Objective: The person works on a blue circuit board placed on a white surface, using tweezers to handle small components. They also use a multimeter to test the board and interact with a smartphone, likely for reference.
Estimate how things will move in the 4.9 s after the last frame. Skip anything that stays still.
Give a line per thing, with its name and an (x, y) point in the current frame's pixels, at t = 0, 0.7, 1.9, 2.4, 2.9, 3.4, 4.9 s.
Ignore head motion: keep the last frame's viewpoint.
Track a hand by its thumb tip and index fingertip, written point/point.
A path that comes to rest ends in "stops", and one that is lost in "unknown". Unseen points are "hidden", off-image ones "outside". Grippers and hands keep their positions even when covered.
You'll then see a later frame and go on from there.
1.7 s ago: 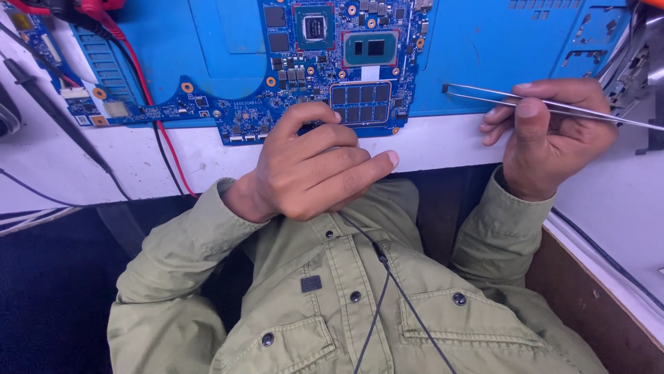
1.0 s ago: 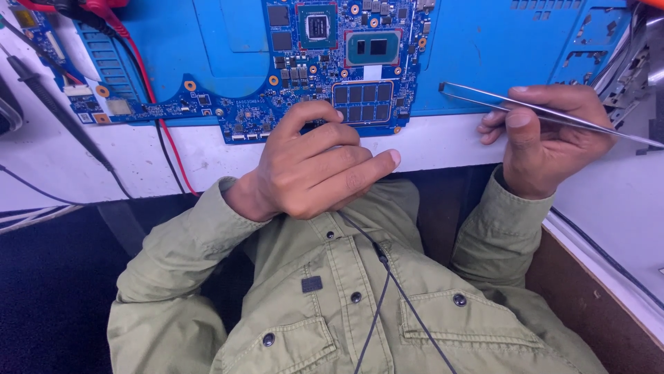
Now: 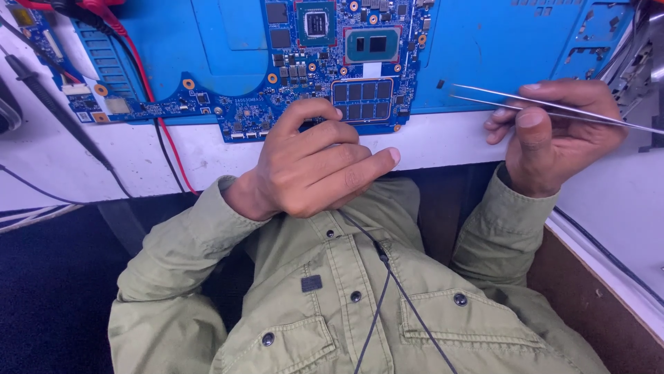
left hand: (383, 158)/(391, 153) (384, 161)/(393, 152) (385, 168)/(398, 151) stops
right hand: (528, 111)/(533, 94) (504, 103)/(519, 91) (501, 103)/(510, 92) (504, 103)/(512, 94) (507, 106)/(514, 96) (507, 110)/(515, 99) (507, 105)/(517, 94)

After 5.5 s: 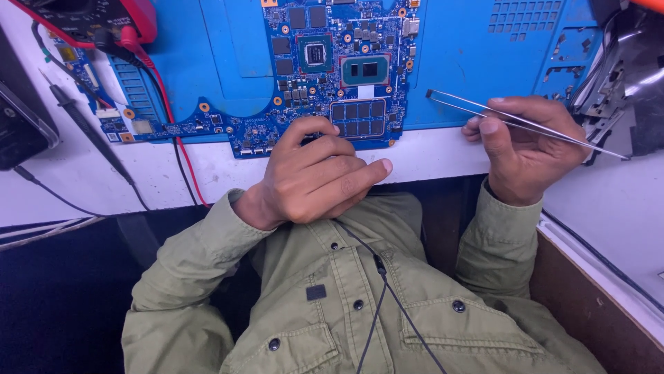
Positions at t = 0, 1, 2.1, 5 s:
metal tweezers: (529, 125) (517, 115) (533, 127) (533, 128)
small black chip: (428, 93) (440, 92) (445, 100) (445, 100)
left hand: (374, 174)/(385, 162) (366, 180)/(373, 172) (246, 179)/(230, 164) unknown
right hand: (487, 114)/(498, 103) (498, 107)/(509, 100) (497, 118)/(507, 109) (499, 122)/(513, 108)

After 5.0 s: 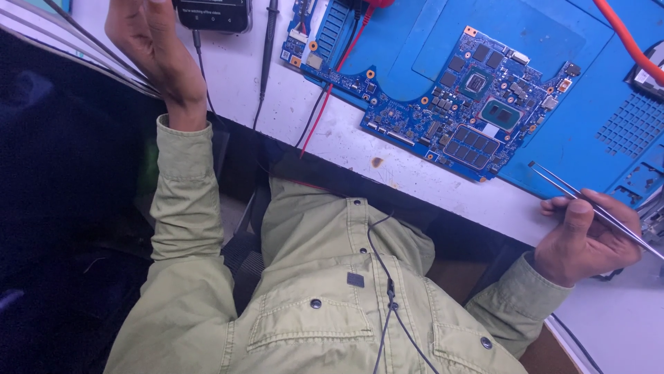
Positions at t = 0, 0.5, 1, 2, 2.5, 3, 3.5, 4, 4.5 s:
metal tweezers: (604, 215) (605, 215) (605, 217) (603, 217) (604, 218) (607, 219) (592, 202) (599, 203) hidden
right hand: (580, 198)/(589, 195) (580, 199)/(588, 196) (578, 198)/(585, 197) (578, 201)/(583, 198) (580, 202)/(585, 200) (582, 203)/(589, 200) (594, 204)/(603, 200) (600, 191)/(605, 193) (437, 153)/(446, 149)

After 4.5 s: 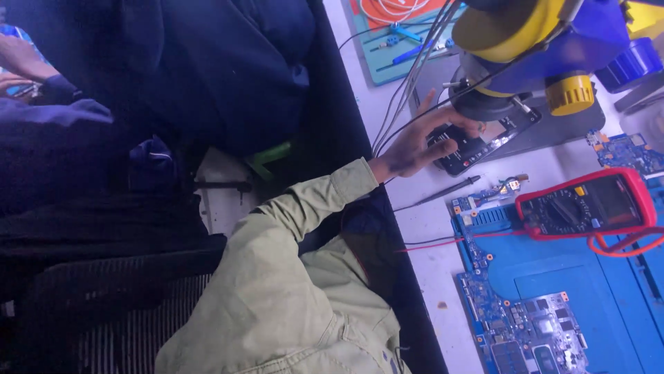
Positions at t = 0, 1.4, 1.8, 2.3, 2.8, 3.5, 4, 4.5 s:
left hand: (454, 148)/(477, 129) (452, 131)/(467, 130) (450, 128)/(463, 128) (455, 137)/(466, 133) (448, 138)/(470, 123) (457, 139)/(464, 129) (460, 138)/(474, 110) (457, 140)/(470, 128)
right hand: (464, 336)/(469, 342) outside outside outside outside outside outside outside

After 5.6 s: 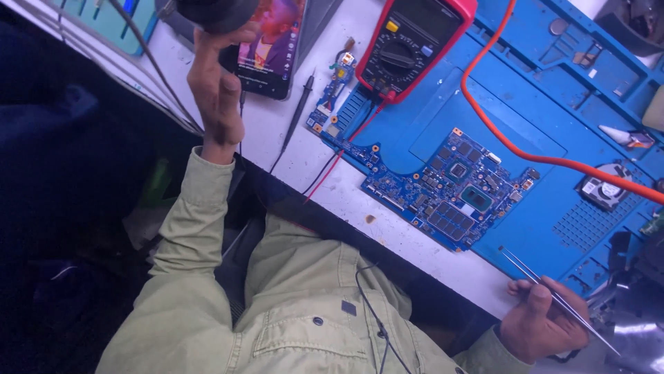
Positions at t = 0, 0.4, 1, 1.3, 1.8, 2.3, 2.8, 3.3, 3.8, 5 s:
left hand: (228, 80)/(253, 41) (230, 85)/(255, 42) (235, 77)/(256, 44) (232, 78)/(253, 45) (230, 78)/(251, 45) (225, 80)/(256, 50) (233, 74)/(257, 42) (225, 86)/(252, 38) (229, 84)/(234, 19) (234, 87)/(241, 31)

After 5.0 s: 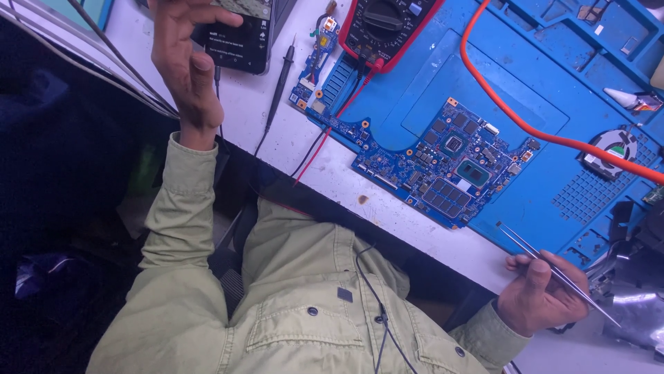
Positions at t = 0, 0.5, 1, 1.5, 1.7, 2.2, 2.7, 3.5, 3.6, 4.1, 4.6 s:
left hand: (199, 63)/outside (199, 63)/(209, 4) (199, 62)/(214, 8) (202, 62)/(217, 2) (201, 62)/(218, 1) (204, 60)/(222, 1) (203, 59)/(229, 20) stops

